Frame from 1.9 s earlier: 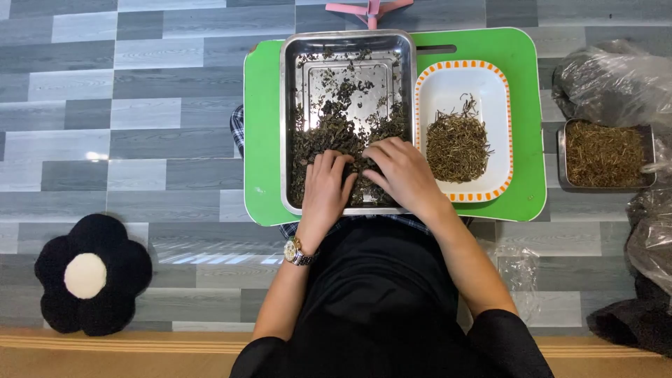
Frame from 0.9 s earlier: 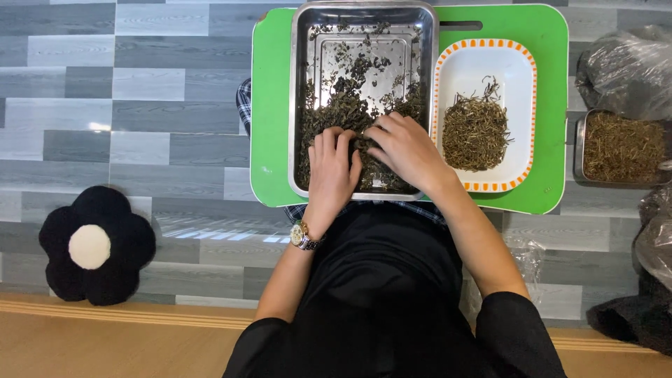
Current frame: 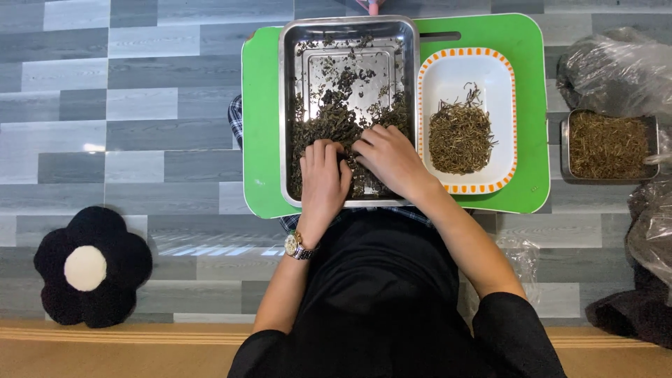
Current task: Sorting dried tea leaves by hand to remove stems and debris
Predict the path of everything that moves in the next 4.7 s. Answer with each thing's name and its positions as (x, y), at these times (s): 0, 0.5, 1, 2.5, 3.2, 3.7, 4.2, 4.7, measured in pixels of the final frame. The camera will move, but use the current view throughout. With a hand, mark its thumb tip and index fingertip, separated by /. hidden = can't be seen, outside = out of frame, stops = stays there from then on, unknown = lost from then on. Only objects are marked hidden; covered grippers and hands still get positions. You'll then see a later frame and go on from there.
left hand: (340, 162)/(342, 156) (346, 190)/(323, 143) (346, 186)/(328, 145) (334, 147)/(342, 135) (346, 140)/(351, 122) (353, 178)/(350, 155) (349, 167)/(349, 159) (342, 160)/(347, 152)
right hand: (359, 158)/(356, 148) (362, 178)/(362, 151) (395, 185)/(373, 153) (368, 164)/(365, 153) (366, 168)/(366, 153) (373, 181)/(372, 160) (368, 166)/(363, 157) (375, 163)/(367, 155)

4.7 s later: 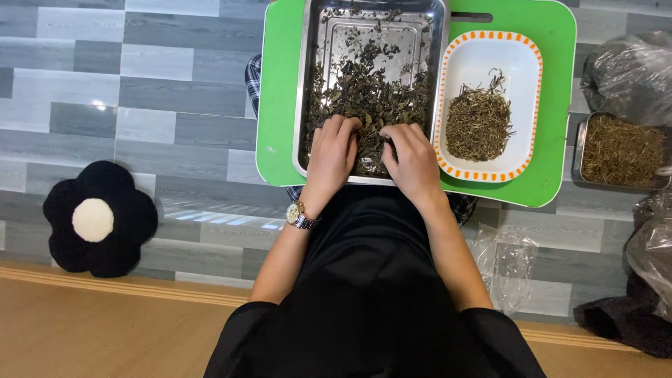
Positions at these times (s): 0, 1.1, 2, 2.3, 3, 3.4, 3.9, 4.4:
small thin tea stem: hidden hidden hidden (393, 112) (398, 114) (452, 118) hidden hidden
left hand: (355, 136)/(362, 128) (365, 145)/(360, 131) (367, 140)/(358, 133) (367, 141)/(359, 135) (366, 142)/(358, 135) (365, 143)/(358, 136) (368, 141)/(361, 136) (359, 135)/(350, 112)
right hand: (388, 142)/(382, 134) (408, 119)/(411, 111) (401, 104)/(404, 105) (400, 110)/(397, 111) (408, 115)/(400, 111) (460, 115)/(455, 109) (426, 129)/(424, 124) (485, 113)/(495, 112)

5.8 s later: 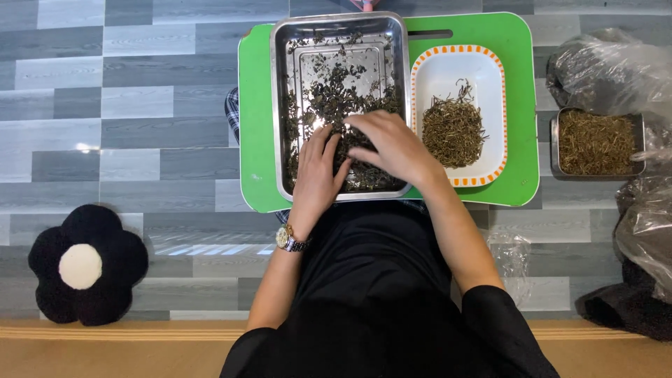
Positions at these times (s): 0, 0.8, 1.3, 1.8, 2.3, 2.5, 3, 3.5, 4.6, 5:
pile of dark dried tea leaves: (345, 134) (355, 137) (354, 137) (356, 138) (354, 138) (356, 137) (357, 137) stops
right hand: (355, 151)/(345, 121) (340, 117)/(328, 107) (317, 110)/(314, 101) (304, 108)/(309, 100) (315, 112)/(319, 94) (300, 122)/(304, 91) (308, 110)/(311, 109) (325, 107)/(327, 102) (371, 122)/(364, 119) (356, 97)/(359, 98)

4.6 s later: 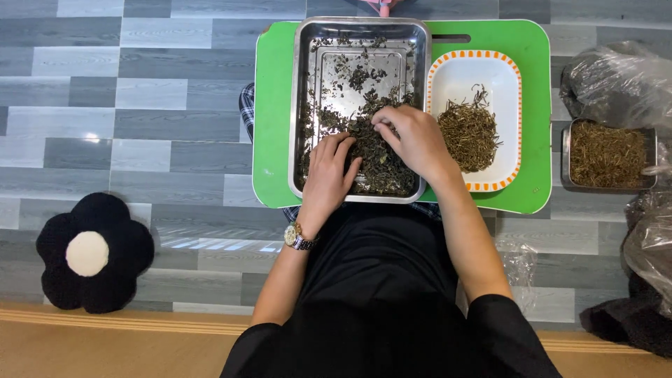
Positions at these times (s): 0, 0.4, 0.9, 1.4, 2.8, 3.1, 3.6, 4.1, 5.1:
left hand: (359, 159)/(354, 142) (358, 160)/(351, 138) (360, 160)/(354, 141) (359, 159)/(354, 142) (359, 161)/(355, 143) (341, 176)/(335, 141) (339, 177)/(331, 155) (343, 187)/(335, 150) (351, 137)/(354, 124)
right hand: (384, 125)/(378, 123) (370, 101)/(373, 102) (350, 114)/(350, 109) (349, 123)/(351, 117) (359, 132)/(356, 118) (373, 155)/(367, 132) (368, 160)/(359, 154) (357, 183)/(357, 142) (376, 127)/(373, 115)

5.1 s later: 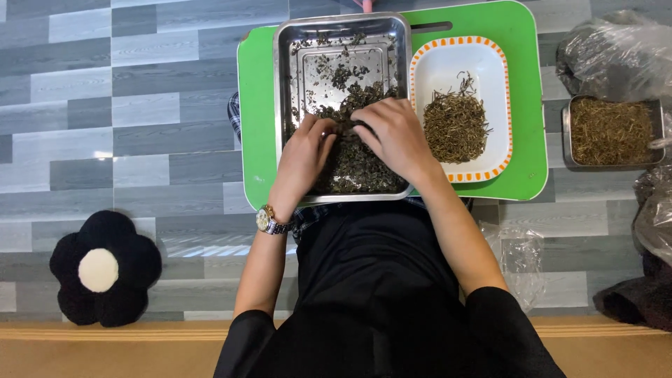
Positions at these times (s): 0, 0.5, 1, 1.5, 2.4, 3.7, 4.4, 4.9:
left hand: (333, 138)/(335, 126) (345, 176)/(339, 138) (334, 156)/(339, 139) (337, 146)/(330, 149) (333, 150)/(332, 141) (337, 151)/(337, 140) (329, 143)/(330, 136) (350, 184)/(345, 146)
right hand: (357, 126)/(353, 115) (364, 174)/(367, 138) (361, 153)/(361, 140) (356, 146)/(354, 126) (346, 145)/(344, 137) (355, 138)/(352, 130) (356, 143)/(354, 135) (366, 175)/(365, 134)

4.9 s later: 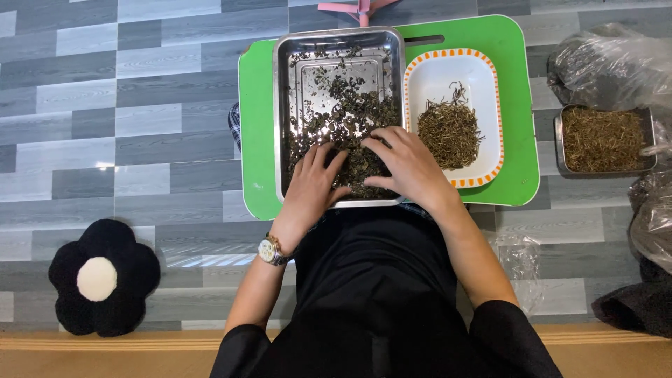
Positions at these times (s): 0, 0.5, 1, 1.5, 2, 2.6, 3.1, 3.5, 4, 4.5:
left hand: (350, 189)/(345, 152) (338, 173)/(342, 149) (334, 129)/(334, 124) (333, 133)/(330, 129) (337, 141)/(331, 138) (337, 148)/(333, 142) (342, 153)/(337, 148) (353, 143)/(358, 129) (352, 143)/(358, 134) (351, 143)/(356, 138)
right hand: (365, 181)/(364, 141) (361, 165)/(353, 147) (370, 137)/(362, 119) (362, 155)/(363, 149) (361, 156)/(362, 149) (356, 155)/(359, 149) (357, 147)/(359, 149) (360, 136)/(361, 138) (361, 140)/(358, 141) (359, 142)/(357, 143)

